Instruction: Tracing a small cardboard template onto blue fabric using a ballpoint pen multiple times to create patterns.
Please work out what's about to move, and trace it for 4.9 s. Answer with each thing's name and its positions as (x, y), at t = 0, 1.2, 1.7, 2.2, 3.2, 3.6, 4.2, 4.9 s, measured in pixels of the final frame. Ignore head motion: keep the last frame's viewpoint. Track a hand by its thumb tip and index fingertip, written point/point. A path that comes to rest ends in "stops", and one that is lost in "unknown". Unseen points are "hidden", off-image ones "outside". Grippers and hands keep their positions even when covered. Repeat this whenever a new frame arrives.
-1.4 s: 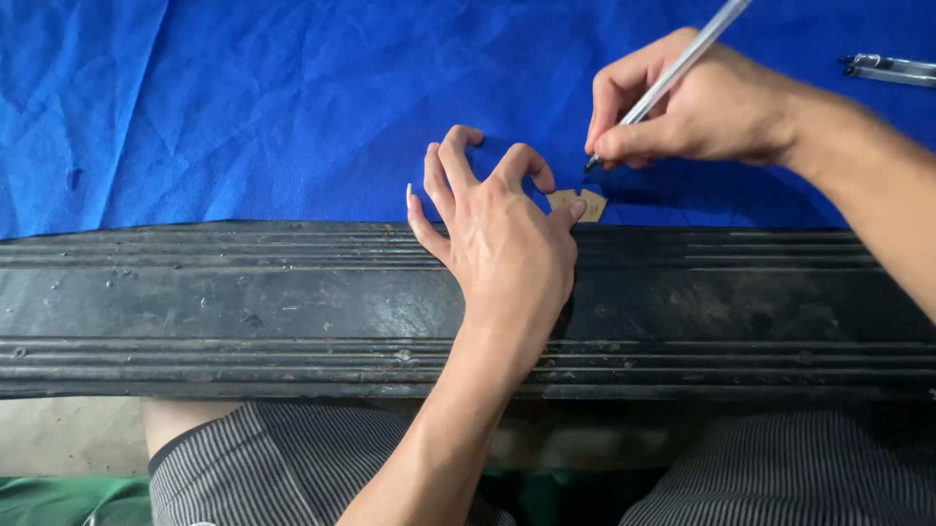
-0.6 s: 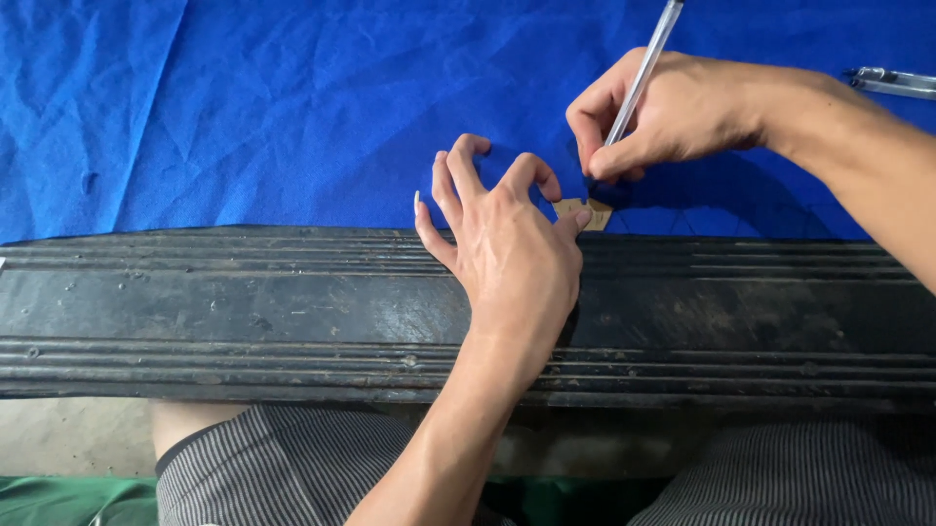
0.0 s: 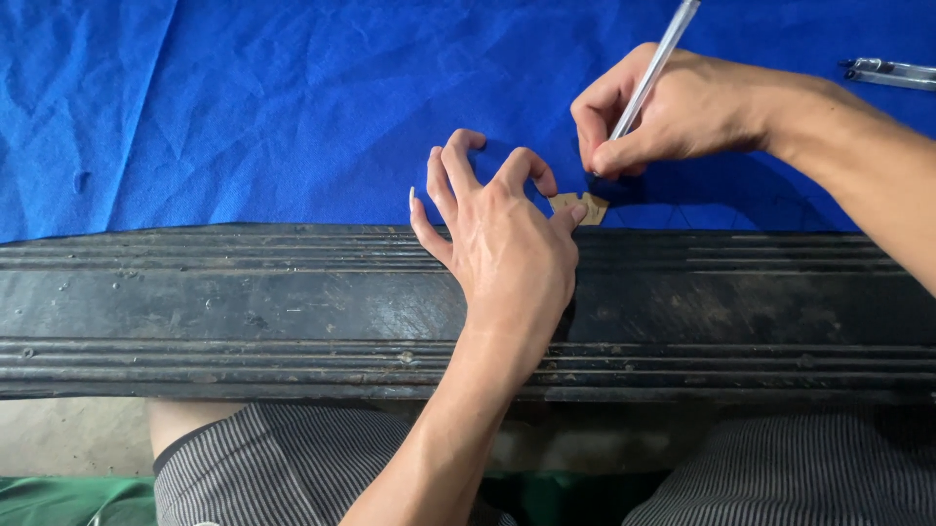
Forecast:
small brown cardboard template: (579, 209) (573, 210) (576, 211) (579, 211) (567, 209) (565, 208) stops
clear ballpoint pen with black end: (646, 82) (671, 185) (668, 182) (775, 179) (663, 254) (651, 261) (637, 271) (587, 274)
left hand: (580, 215)/(557, 196) (583, 213)/(555, 199) (590, 225)/(578, 182) (582, 218)/(608, 150) (578, 221)/(623, 145) (576, 220)/(627, 147) (584, 219)/(626, 152) (574, 211)/(647, 106)
right hand: (604, 171)/(607, 179) (594, 214)/(604, 211) (596, 212)/(605, 218) (697, 119)/(670, 100) (578, 232)/(586, 228) (568, 230)/(582, 233) (570, 230)/(585, 239) (562, 222)/(564, 242)

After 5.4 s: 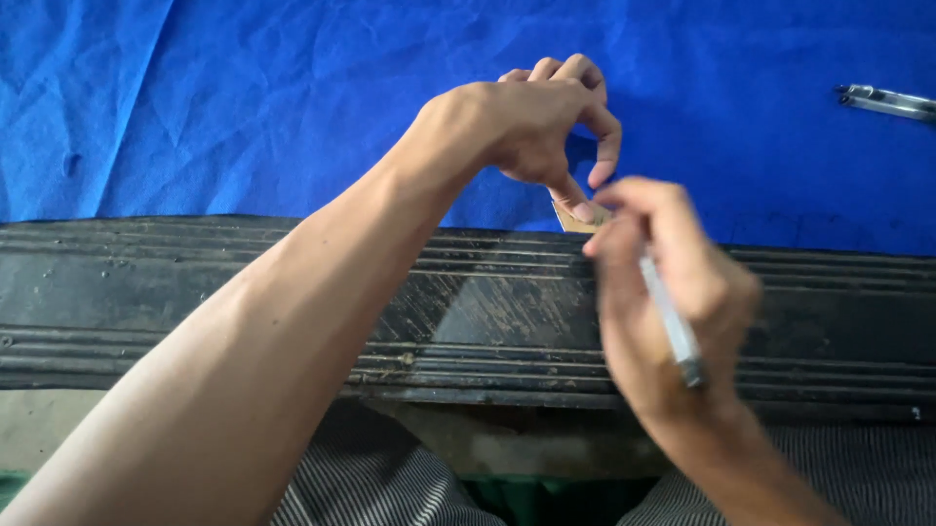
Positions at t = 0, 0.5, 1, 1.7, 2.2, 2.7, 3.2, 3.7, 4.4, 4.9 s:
small brown cardboard template: (581, 218) (580, 220) (581, 221) (567, 213) stops
clear ballpoint pen with black end: (665, 307) (681, 264) (701, 273) (621, 279) (596, 267) (591, 272) (593, 269) (590, 276) (587, 273) (588, 282)
left hand: (594, 229)/(592, 187) (594, 221)/(585, 202) (594, 231)/(593, 203) (587, 223)/(587, 194) (577, 220)/(582, 194) (575, 222)/(579, 193) (571, 220)/(578, 194) stops
right hand: (626, 210)/(606, 196) (598, 234)/(609, 208) (624, 217)/(623, 204) (568, 223)/(581, 244) (563, 221)/(573, 243) (560, 228)/(569, 245) (563, 226)/(570, 245) (564, 225)/(572, 250) stops

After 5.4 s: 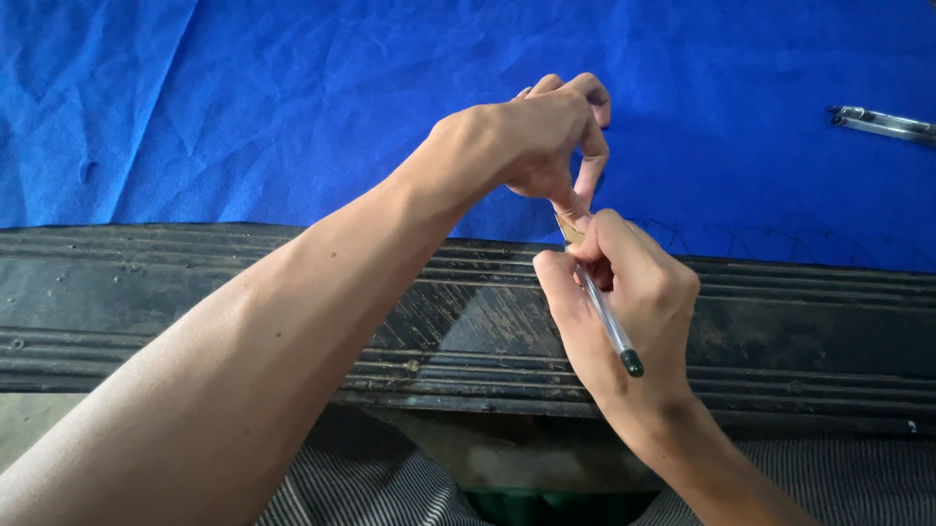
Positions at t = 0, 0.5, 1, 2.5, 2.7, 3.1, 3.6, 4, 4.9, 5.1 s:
small brown cardboard template: (573, 229) (572, 230) (573, 231) (499, 187) (475, 163) (502, 179) stops
clear ballpoint pen with black end: (604, 310) (610, 306) (611, 311) (786, 207) (797, 201) (796, 223) (762, 227) (753, 230) stops
left hand: (582, 234)/(577, 211) (590, 238)/(578, 208) (586, 233)/(576, 208) (515, 140)/(542, 144) (514, 174)/(528, 164) (536, 212)/(535, 190) (553, 191)/(530, 183) stops
right hand: (577, 254)/(596, 291) (575, 253)/(595, 283) (581, 256)/(601, 289) (702, 168)/(703, 149) (727, 160)/(712, 156) (676, 208)/(681, 196) (642, 227)/(653, 227) (633, 236)/(649, 236) (637, 228)/(655, 234) (638, 228)/(656, 235)

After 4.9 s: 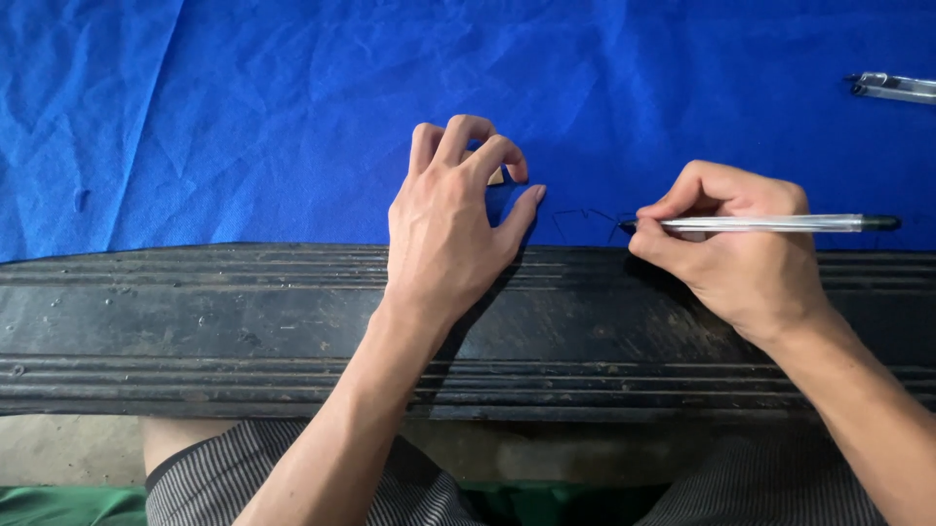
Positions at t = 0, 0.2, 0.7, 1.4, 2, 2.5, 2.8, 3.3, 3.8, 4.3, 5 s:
clear ballpoint pen with black end: (759, 224) (758, 223) (764, 222) (754, 225) (748, 220) (737, 180) (670, 167) (672, 173) (670, 170) (674, 170) (681, 178)
left hand: (542, 185)/(519, 178) (542, 186)/(519, 179) (544, 186)/(518, 180) (540, 188)/(518, 184) (541, 187)/(518, 180) (524, 180)/(521, 185) stops
right hand: (633, 221)/(651, 228) (634, 221)/(653, 228) (633, 225)/(649, 225) (631, 223)/(652, 231) (623, 218)/(647, 225) (606, 200)/(619, 188) (569, 209)/(580, 204) (563, 215)/(587, 202) (564, 214)/(587, 208) (576, 230)/(597, 220) (579, 235)/(604, 228)

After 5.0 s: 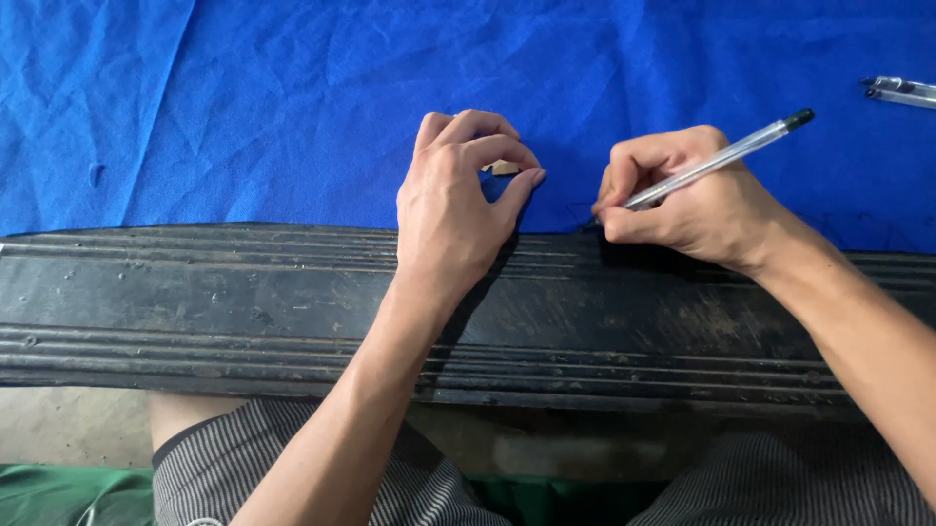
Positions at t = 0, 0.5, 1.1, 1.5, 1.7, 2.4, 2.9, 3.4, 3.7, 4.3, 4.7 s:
small brown cardboard template: (503, 167) (503, 167) (503, 167) (503, 167) (503, 167) (503, 167) (503, 167) (504, 166) (516, 176) (529, 188) (529, 188)
clear ballpoint pen with black end: (699, 171) (698, 174) (695, 164) (689, 166) (693, 170) (694, 171) (713, 163) (750, 175) (738, 182) (729, 195) (730, 194)
left hand: (539, 170)/(536, 173) (539, 170)/(535, 173) (538, 168)/(534, 169) (538, 169)/(534, 171) (539, 169)/(535, 172) (538, 169)/(535, 172) (541, 169)/(538, 172) (532, 163)/(538, 158) (547, 183)/(551, 158) (562, 197)/(564, 174) (562, 196)/(564, 176)
right hand: (594, 227)/(619, 220) (595, 231)/(612, 223) (587, 201)/(606, 195) (581, 203)/(595, 197) (582, 204)/(603, 197) (579, 207)/(605, 198) (593, 193)/(614, 190) (631, 192)/(642, 195) (622, 204)/(634, 199) (613, 210)/(634, 204) (615, 212)/(634, 207)

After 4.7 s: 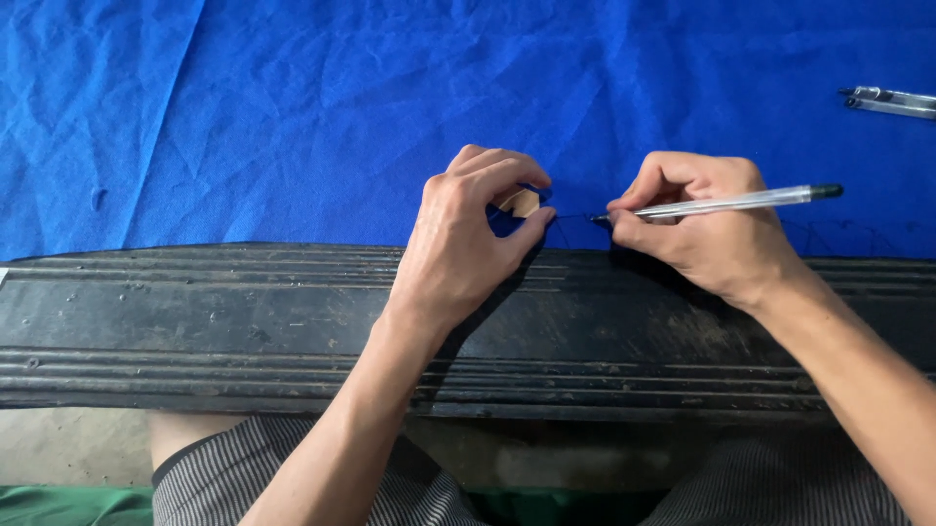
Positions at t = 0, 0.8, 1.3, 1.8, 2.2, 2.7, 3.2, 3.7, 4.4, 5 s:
small brown cardboard template: (518, 203) (522, 202) (524, 203) (545, 212) (545, 212) (545, 212) (545, 212) (557, 212) (549, 209) (536, 223)
clear ballpoint pen with black end: (717, 203) (723, 197) (758, 188) (700, 192) (692, 199) (688, 210) (678, 221) (673, 216) (670, 216) (701, 213)
left hand: (551, 210)/(551, 190) (555, 209)/(553, 189) (559, 211)/(559, 188) (519, 193)/(474, 132) (519, 203)/(479, 125) (522, 209)/(478, 131) (520, 228)/(520, 212) (540, 204)/(535, 199) (558, 219)/(538, 192) (565, 257)/(508, 205)
right hand: (606, 223)/(623, 218) (607, 211)/(627, 209) (718, 105)/(680, 112) (651, 170)/(653, 128) (649, 174)/(653, 132) (649, 184)/(655, 135) (644, 193)/(649, 142) (636, 187)/(625, 149) (635, 181)/(606, 164) (662, 140)/(615, 171)

